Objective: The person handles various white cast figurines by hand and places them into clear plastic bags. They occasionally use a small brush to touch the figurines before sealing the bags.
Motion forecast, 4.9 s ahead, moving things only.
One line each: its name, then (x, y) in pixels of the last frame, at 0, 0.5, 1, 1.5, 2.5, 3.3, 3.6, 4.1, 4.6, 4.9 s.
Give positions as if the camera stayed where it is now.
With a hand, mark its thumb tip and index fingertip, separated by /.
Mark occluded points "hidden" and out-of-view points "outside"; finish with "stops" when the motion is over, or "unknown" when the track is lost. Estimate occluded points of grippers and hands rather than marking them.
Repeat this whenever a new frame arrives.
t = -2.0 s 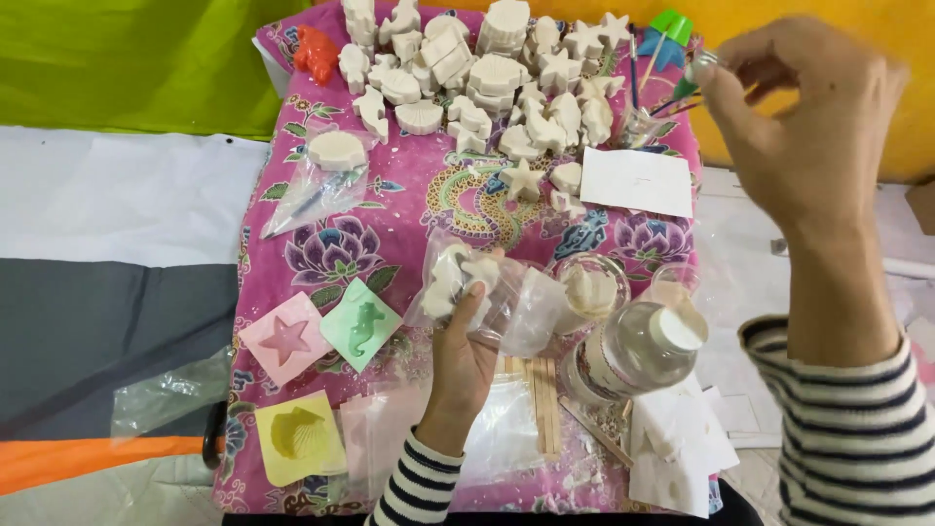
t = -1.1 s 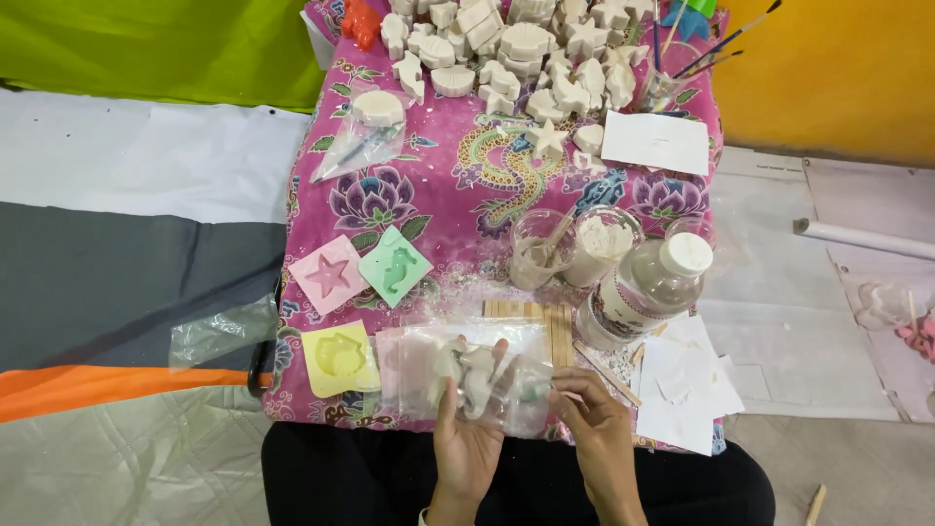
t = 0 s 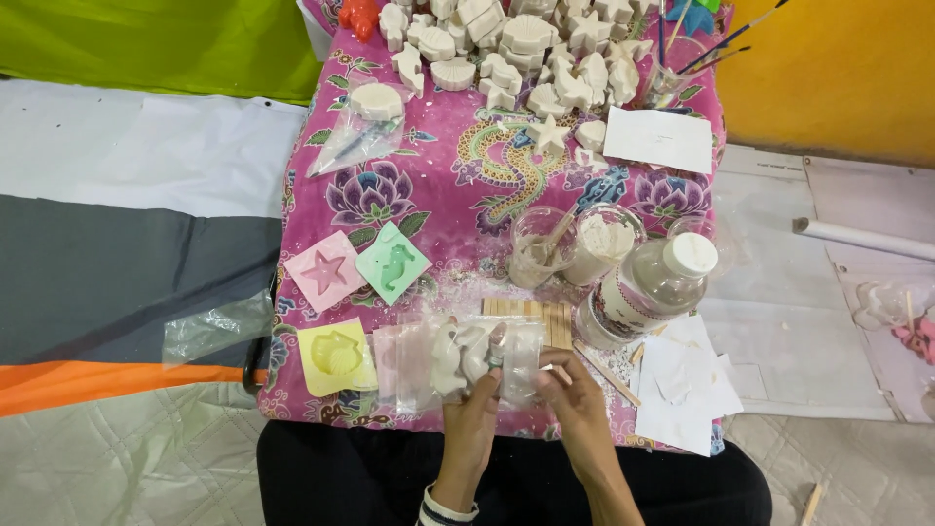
clear plastic bag of white figurines: (485, 359) (478, 344) (489, 240) (486, 246) (481, 257) (505, 348) (517, 365) stops
small green paint tube: (497, 352) (490, 339) (506, 250) (499, 256) (494, 270) (515, 357) (521, 378) stops
red paintbrush with yellow band: (697, 69) (697, 69) (697, 69) (694, 64) (852, 66) (635, 388) (588, 368) (578, 359) stops
left hand: (495, 376)/(498, 377) (478, 353)/(488, 351) (489, 252)/(494, 240) (480, 255)/(487, 243) (475, 266)/(481, 253) (475, 354)/(493, 335) (473, 359)/(511, 334) (465, 355)/(514, 320) (443, 349)/(504, 317) (439, 350)/(502, 306)
right hand: (536, 380)/(533, 370) (536, 375)/(540, 351) (737, 114)/(742, 110) (704, 80)/(723, 55) (906, 82)/(923, 72) (652, 409)/(660, 396) (620, 403)/(627, 386) (610, 388)/(616, 374) (609, 381)/(612, 368) (612, 379)/(614, 371)

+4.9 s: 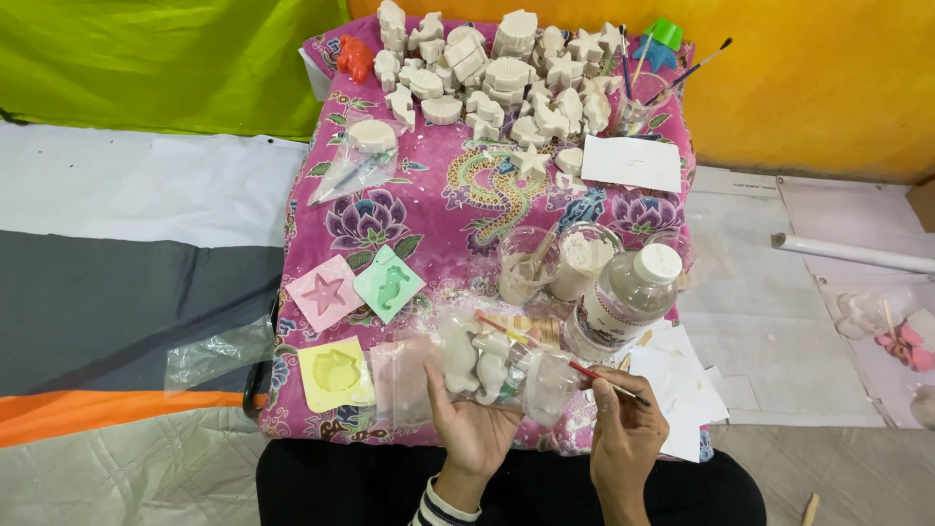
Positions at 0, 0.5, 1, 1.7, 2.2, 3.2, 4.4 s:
clear plastic bag of white figurines: (505, 370) (501, 363) (446, 285) (423, 248) (449, 240) (458, 231) (454, 221)
small green paint tube: (511, 383) (509, 378) (454, 300) (436, 259) (462, 245) hidden hidden
red paintbrush with yellow band: (564, 361) (556, 352) (470, 262) (438, 216) (439, 218) hidden hidden
left hand: (431, 362)/(490, 318) (432, 354)/(487, 319) (387, 282)/(431, 256) (378, 256)/(403, 236) (441, 253)/(426, 234) (435, 212)/(426, 197) (422, 185)/(411, 174)
right hand: (596, 385)/(598, 377) (587, 374)/(590, 366) (500, 276)/(500, 266) (465, 230)/(459, 226) (470, 198)/(460, 194) (472, 210)/(469, 202) (488, 178)/(478, 184)

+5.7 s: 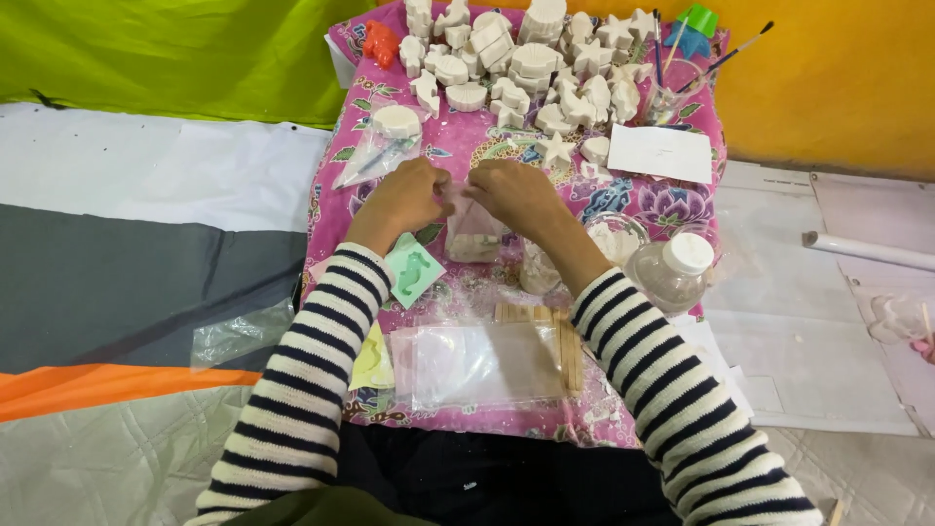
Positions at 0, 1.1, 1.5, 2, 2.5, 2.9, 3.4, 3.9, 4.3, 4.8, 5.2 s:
left hand: (442, 204)/(443, 200) (440, 181)/(436, 182) (464, 193)/(456, 192) (452, 186)/(453, 195) (477, 196)/(475, 193) (464, 194)/(446, 176) (461, 195)/(469, 193) (441, 203)/(453, 196) (437, 203)/(444, 186) (456, 196)/(453, 191) (448, 205)/(445, 201)
right hand: (471, 192)/(475, 189) (503, 201)/(506, 187) (501, 194)/(502, 182) (503, 210)/(503, 203) (472, 214)/(468, 208) (468, 220)/(477, 221) (475, 228)/(468, 213) (489, 232)/(485, 213) (495, 217)/(503, 205) (492, 198)/(485, 197) (493, 200)/(487, 182)

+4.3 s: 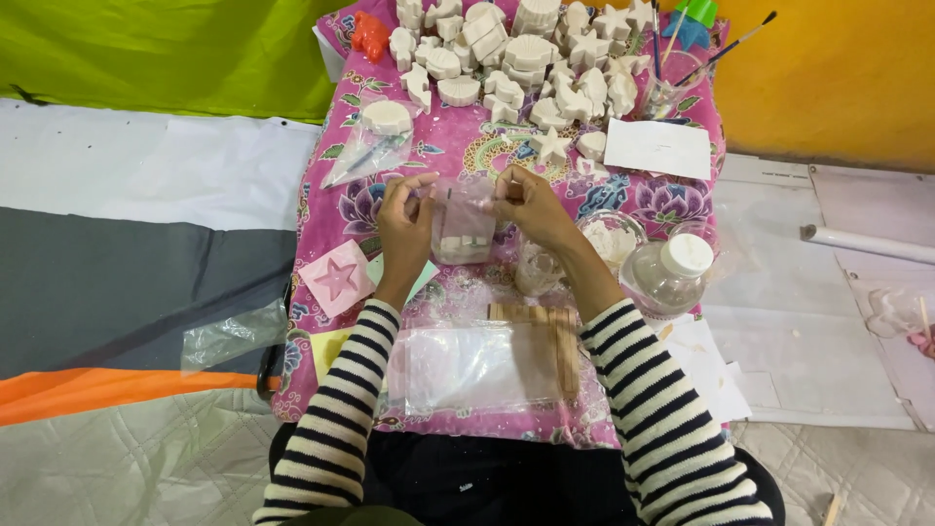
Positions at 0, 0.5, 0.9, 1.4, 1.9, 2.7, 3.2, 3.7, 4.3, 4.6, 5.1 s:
left hand: (431, 195)/(438, 178) (450, 188)/(447, 183) (443, 198)/(440, 193) (437, 190)/(442, 191) (446, 218)/(449, 213) (465, 223)/(458, 219) (468, 205)/(461, 202) (470, 204)/(465, 203) (470, 198)/(466, 196) (461, 195)/(463, 191) (456, 214)/(456, 204)
right hand: (491, 209)/(498, 197) (487, 190)/(480, 189) (488, 192)/(481, 173) (457, 209)/(464, 192) (470, 195)/(477, 192) (493, 197)/(484, 188) (498, 178)/(503, 165) (473, 221)/(471, 182) (459, 212)/(465, 191) (474, 211)/(472, 204) (474, 209)/(469, 200)

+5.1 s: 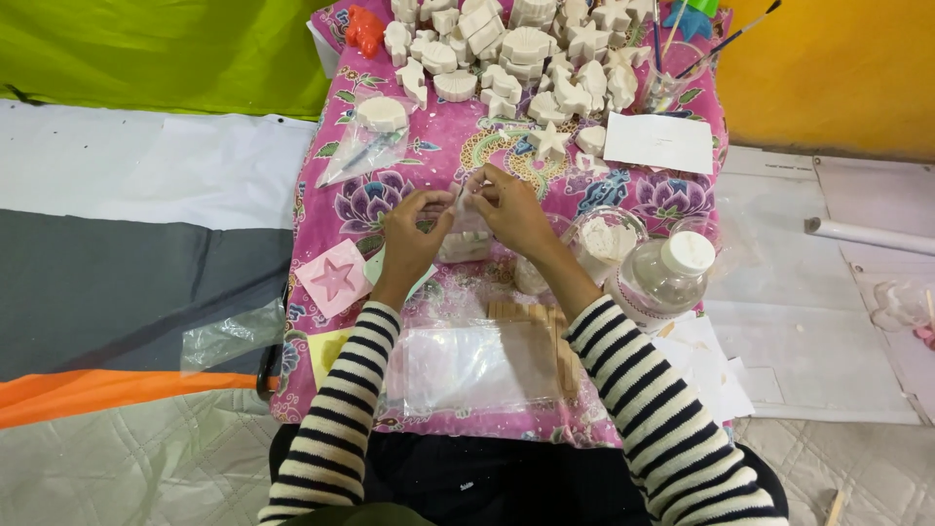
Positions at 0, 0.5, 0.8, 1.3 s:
left hand: (452, 209)/(452, 199) (459, 207)/(449, 197) (462, 202)/(456, 202) (431, 156)/(433, 160)

